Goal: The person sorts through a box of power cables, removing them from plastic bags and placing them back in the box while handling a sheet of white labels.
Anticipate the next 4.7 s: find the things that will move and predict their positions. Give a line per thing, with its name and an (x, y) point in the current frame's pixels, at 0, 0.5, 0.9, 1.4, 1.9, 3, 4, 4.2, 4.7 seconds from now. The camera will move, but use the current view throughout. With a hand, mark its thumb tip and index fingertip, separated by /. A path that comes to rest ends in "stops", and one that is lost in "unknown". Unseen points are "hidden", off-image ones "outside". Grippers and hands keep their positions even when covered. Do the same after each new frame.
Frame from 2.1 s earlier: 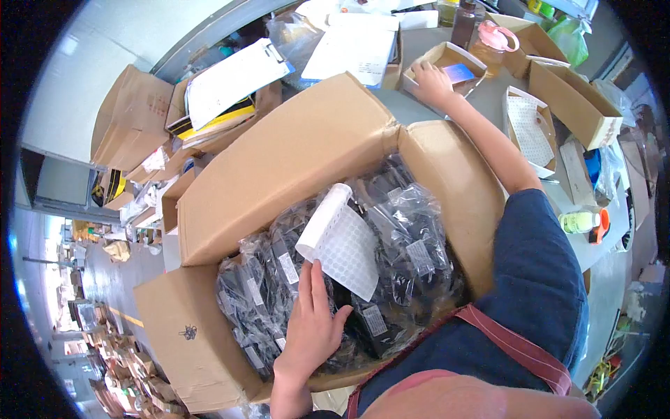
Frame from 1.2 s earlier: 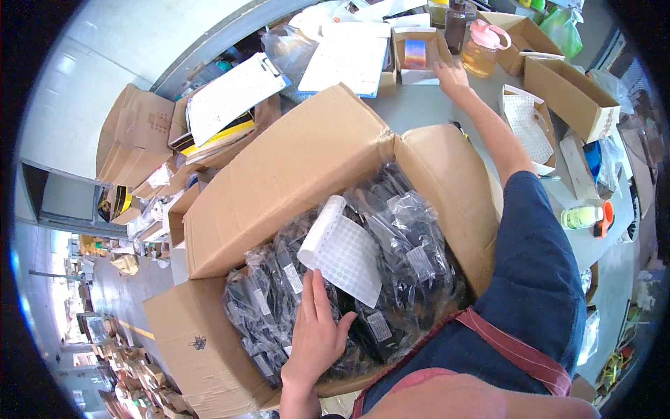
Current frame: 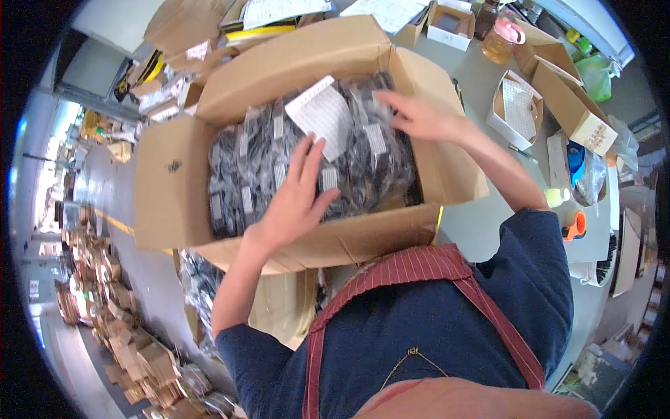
sheet of white labels: (320, 116) (320, 116) (320, 116) (320, 116) (285, 131) (283, 135) (222, 152) stops
large open cardboard box: (312, 152) (305, 167) (301, 161) (284, 161) (296, 162) stops
black power cable in clear bag: (381, 155) (381, 155) (384, 158) (399, 137) (353, 182) (358, 197) (332, 178) (337, 178) (338, 178)
left hand: (330, 190)/(324, 142) (314, 231)/(299, 215) (349, 239)/(317, 216) (343, 248)/(334, 217) (284, 154)/(290, 143) (285, 128)/(297, 102) (299, 151)/(315, 127) (322, 156)/(329, 141) (306, 139)/(314, 147)
right hand: (396, 121)/(379, 99) (360, 154)/(355, 107) (381, 140)/(368, 116) (415, 122)/(407, 86) (337, 170)/(318, 158) (313, 232)/(312, 222) (281, 113)/(303, 104) (283, 106)/(304, 104) (311, 109)/(309, 95)

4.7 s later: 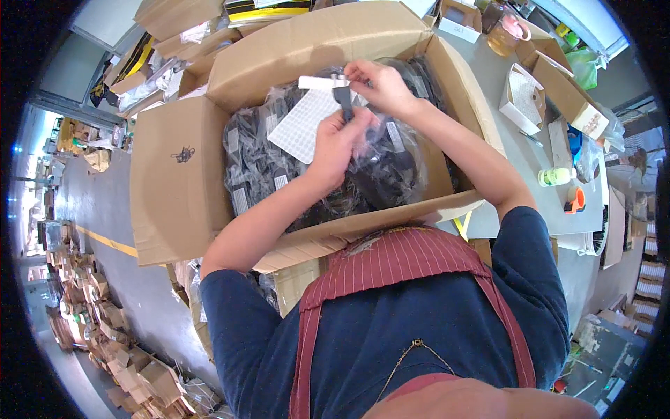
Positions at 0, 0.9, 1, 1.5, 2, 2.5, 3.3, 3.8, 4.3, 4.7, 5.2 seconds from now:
black power cable in clear bag: (382, 159) (367, 151) (366, 152) (365, 153) (369, 154) (377, 155) stops
left hand: (365, 114)/(372, 123) (336, 90)/(330, 102) (337, 89)/(331, 101) (334, 90)/(332, 99) (334, 91)/(329, 102) (356, 102)/(352, 119) (355, 110)/(353, 133) (357, 111)/(355, 133) (358, 110)/(354, 131) (357, 111)/(357, 132) (366, 118)/(360, 139)
right hand: (352, 86)/(350, 71) (350, 96)/(349, 84) (351, 96)/(351, 85) (350, 95)/(349, 87) (351, 96)/(348, 93) (350, 89)/(351, 84) (352, 89)/(351, 84) (347, 95)/(349, 88) (347, 94)/(345, 91) stops

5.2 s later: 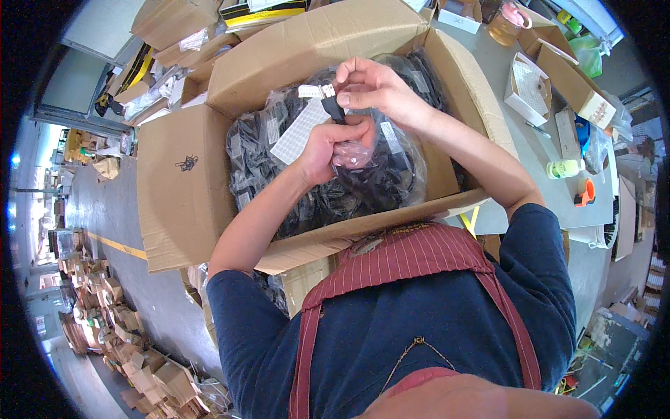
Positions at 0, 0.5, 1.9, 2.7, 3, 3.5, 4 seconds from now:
sheet of white labels: (300, 126) (300, 126) (287, 151) (288, 155) (290, 149) (284, 155) (283, 150)
black power cable in clear bag: (377, 160) (378, 157) (357, 198) (205, 346) (261, 345) (256, 343) (250, 345)
left hand: (363, 118)/(358, 140) (363, 120)/(353, 146) (406, 140)/(391, 180) (199, 401)/(214, 401) (270, 366)/(275, 365) (284, 317)/(268, 315) (293, 282)/(292, 282)
right hand: (340, 99)/(338, 87) (348, 86)/(347, 83) (339, 117)/(329, 113) (341, 123)/(331, 117) (336, 119)/(327, 111) (339, 128)/(331, 122) (344, 131)/(333, 114)

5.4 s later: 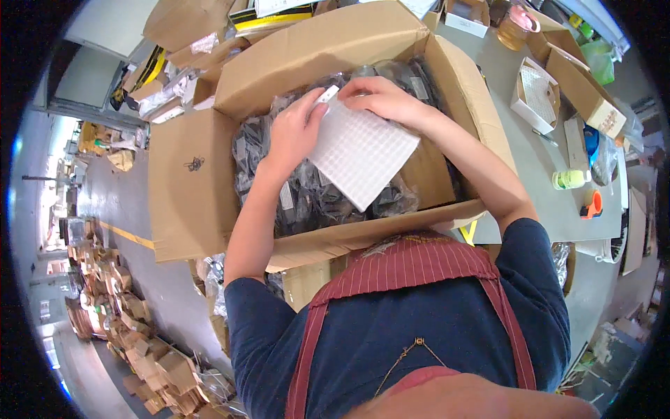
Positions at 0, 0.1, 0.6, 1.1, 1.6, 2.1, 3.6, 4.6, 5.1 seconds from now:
sheet of white labels: (358, 149) (357, 138) (323, 111) (295, 119) (297, 115) (296, 132) (254, 112) (279, 126) (257, 141)
left hand: (324, 108)/(321, 89) (326, 110)/(321, 94) (328, 128)/(324, 101) (320, 133)/(314, 105) (323, 125)/(321, 104) (327, 132)/(326, 104) (280, 86)/(276, 81) (272, 91)/(270, 78) (315, 107)/(322, 93)
right hand: (347, 105)/(339, 99) (347, 106)/(342, 96) (351, 107)/(344, 97) (350, 113)/(347, 111) (353, 106)/(350, 101) (357, 116)/(342, 109) (366, 109)/(340, 73) (362, 138)/(312, 124) (350, 109)/(335, 72)

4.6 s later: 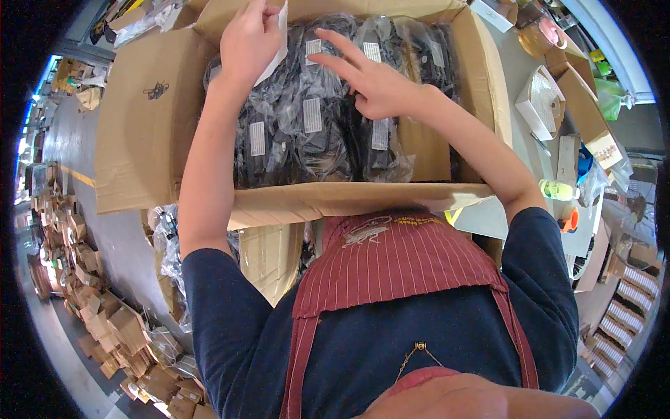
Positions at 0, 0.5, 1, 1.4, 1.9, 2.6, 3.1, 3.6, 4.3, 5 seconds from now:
sheet of white labels: (274, 47) (243, 58) (270, 38) stops
coiled black power cable: (377, 140) (377, 140) (379, 145) (390, 118) (351, 61) (348, 74) (384, 60) (374, 76) (385, 86) (382, 92)
clear plastic bag: (383, 140) (383, 140) (393, 147) (416, 132) (381, 37) (408, 30) (434, 117) (435, 125) stops
left hand: (274, 12)/outside (320, 39)/(335, 25) (354, 128)/(409, 117) (361, 104)/(394, 86) (332, 19)/(336, 31) (363, 74)/(373, 66) (360, 30)/(358, 16) (357, 36)/(363, 43) (374, 54)/(378, 62) (376, 59)/(373, 75)
right hand: (365, 89)/(313, 58) (363, 52)/(359, 6) (373, 32)/(380, 17) (414, 8)/outside outside (363, 81)/(353, 2) (369, 46)/outside (404, 19)/outside (393, 33)/outside (392, 42)/(384, 4)

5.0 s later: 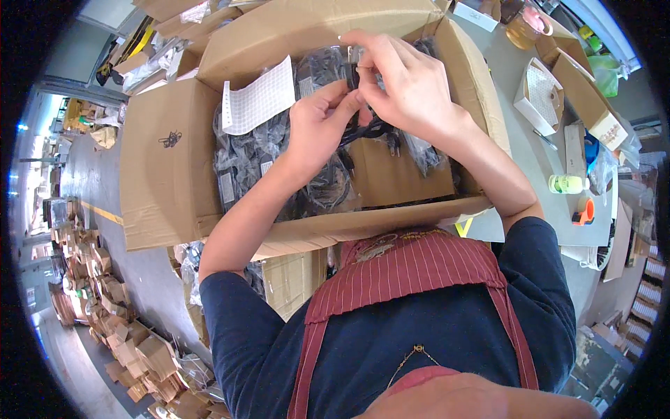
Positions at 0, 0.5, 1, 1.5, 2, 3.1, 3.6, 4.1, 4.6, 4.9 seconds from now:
coiled black power cable: (366, 126) (370, 124) (369, 122) (358, 116) (355, 109) (345, 103) (351, 92) (383, 109) (392, 117) (403, 136)
clear plastic bag: (424, 150) (424, 150) (424, 150) (424, 150) (409, 134) (413, 132) (409, 124) (409, 117) (412, 91) (420, 99)
left hand: (360, 93)/(361, 108) (365, 100)/(365, 110) (364, 96)/(373, 92) (326, 71)/(340, 70) (341, 101)/(332, 75) (312, 60)/(318, 76) (305, 59)/(319, 71) (365, 122)/(379, 98) (376, 124)/(367, 98) (388, 119)/(391, 124)
right hand: (370, 75)/(353, 41) (372, 75)/(377, 42) (367, 54)/(376, 25) (373, 91)/(369, 32) (394, 74)/(376, 39) (392, 100)/(369, 47) (405, 66)/(386, 19) (396, 60)/(369, 10) (431, 37)/outside (446, 37)/outside

